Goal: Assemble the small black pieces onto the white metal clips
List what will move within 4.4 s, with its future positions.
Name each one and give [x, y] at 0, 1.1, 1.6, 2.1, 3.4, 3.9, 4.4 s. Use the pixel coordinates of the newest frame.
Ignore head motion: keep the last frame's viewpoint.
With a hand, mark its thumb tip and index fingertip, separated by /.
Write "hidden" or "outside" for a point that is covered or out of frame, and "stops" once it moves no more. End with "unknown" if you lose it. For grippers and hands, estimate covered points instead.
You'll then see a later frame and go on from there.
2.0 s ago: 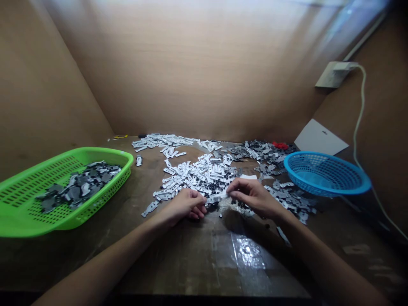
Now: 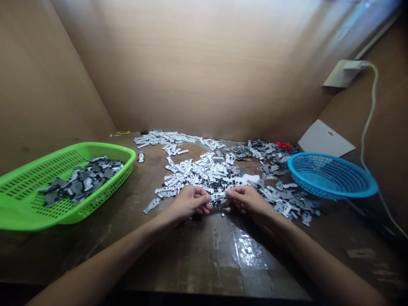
gray metal clip plate: hidden hidden hidden [192, 210] [219, 211] stops
left hand: [214, 197]/[211, 204] [220, 202]/[217, 205] [218, 196]/[216, 199] [144, 153]/[134, 144] [218, 208]/[211, 209] stops
right hand: [228, 192]/[230, 200] [223, 200]/[222, 204] [225, 194]/[223, 199] [241, 188]/[242, 189] [239, 195]/[235, 197] [235, 188]/[232, 186] [239, 185]/[236, 184]

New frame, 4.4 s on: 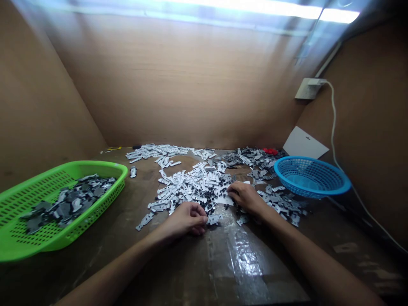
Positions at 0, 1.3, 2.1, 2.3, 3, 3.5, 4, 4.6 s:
gray metal clip plate: [214, 218] [208, 209] [208, 209] [209, 210] [210, 209] [211, 212] [213, 216] [212, 210]
left hand: [211, 219]/[207, 220] [205, 209]/[202, 211] [206, 210]/[202, 211] [207, 211]/[203, 213] [206, 209]/[203, 211] [208, 211]/[205, 213] [210, 214]/[208, 215] [207, 209]/[204, 210]
right hand: [230, 193]/[227, 192] [220, 210]/[213, 207] [219, 209]/[217, 209] [219, 210]/[217, 210] [220, 201]/[220, 205] [217, 206]/[219, 212] [219, 210]/[221, 216] [220, 202]/[222, 209]

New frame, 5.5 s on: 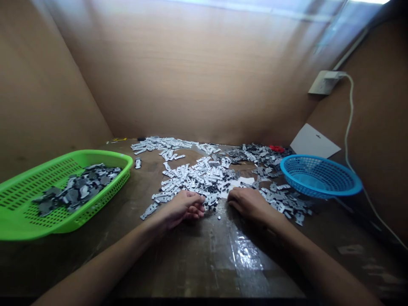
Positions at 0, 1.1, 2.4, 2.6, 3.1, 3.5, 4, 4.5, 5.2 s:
gray metal clip plate: [210, 202] [211, 209] [211, 209] [211, 209] [216, 206] [217, 206] [216, 208] [215, 206] [216, 204]
white metal clip: hidden hidden hidden hidden hidden hidden hidden [236, 175] [223, 193]
left hand: [207, 199]/[203, 205] [210, 209]/[210, 213] [211, 208]/[210, 212] [211, 208]/[210, 213] [211, 207]/[208, 212] [212, 207]/[208, 212] [211, 209]/[208, 213] [211, 208]/[208, 213] [212, 206]/[208, 212]
right hand: [232, 201]/[231, 202] [217, 212]/[213, 210] [220, 208]/[212, 207] [220, 209]/[212, 208] [255, 180]/[249, 180] [234, 180]/[229, 172] [214, 170]/[215, 168] [242, 179]/[234, 170] [232, 192]/[230, 191]

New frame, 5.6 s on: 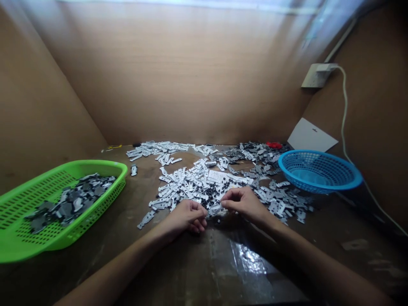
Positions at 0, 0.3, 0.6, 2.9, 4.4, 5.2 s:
left hand: [209, 213]/[207, 218] [210, 213]/[207, 219] [209, 213]/[207, 218] [125, 183]/[118, 178] [206, 211]/[211, 207] [213, 214]/[218, 207]
right hand: [223, 204]/[223, 204] [222, 204]/[222, 204] [221, 204]/[221, 204] [239, 181]/[236, 175] [247, 184]/[241, 182] [221, 206]/[218, 205]

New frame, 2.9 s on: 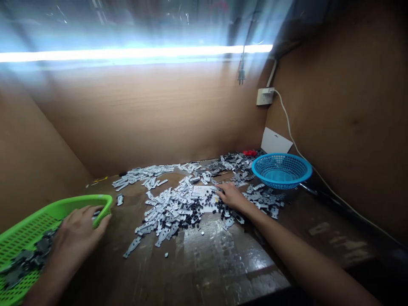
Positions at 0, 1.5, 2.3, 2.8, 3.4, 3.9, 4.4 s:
gray metal clip plate: hidden hidden [192, 219] [193, 219] [188, 228] [198, 227] [194, 224]
left hand: [109, 213]/[103, 209] [187, 225]/[192, 220] [189, 226]/[195, 218] [191, 224]/[192, 220] [186, 222]/[185, 228] [192, 225]/[191, 233] [190, 222]/[189, 232]
right hand: [218, 191]/[216, 186] [224, 193]/[219, 192] [197, 217]/[196, 216] [196, 224]/[192, 209] [215, 198]/[213, 196] [209, 211]/[211, 208] [204, 226]/[205, 223]

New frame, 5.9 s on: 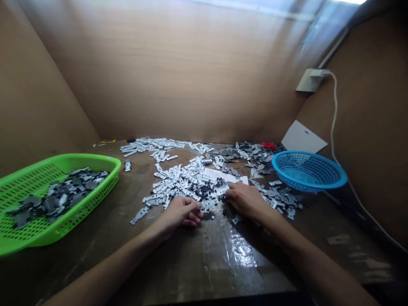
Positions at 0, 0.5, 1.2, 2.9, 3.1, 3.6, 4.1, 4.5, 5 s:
white metal clip: hidden hidden hidden hidden hidden [220, 180] [217, 190] [210, 204] [207, 206]
right hand: [229, 199]/[231, 201] [228, 189]/[225, 188] [210, 209]/[205, 206] [210, 178]/[209, 178] [211, 180]/[209, 180] [229, 183]/[224, 182] [225, 189]/[221, 187] [217, 198]/[218, 198] [214, 199]/[215, 201]

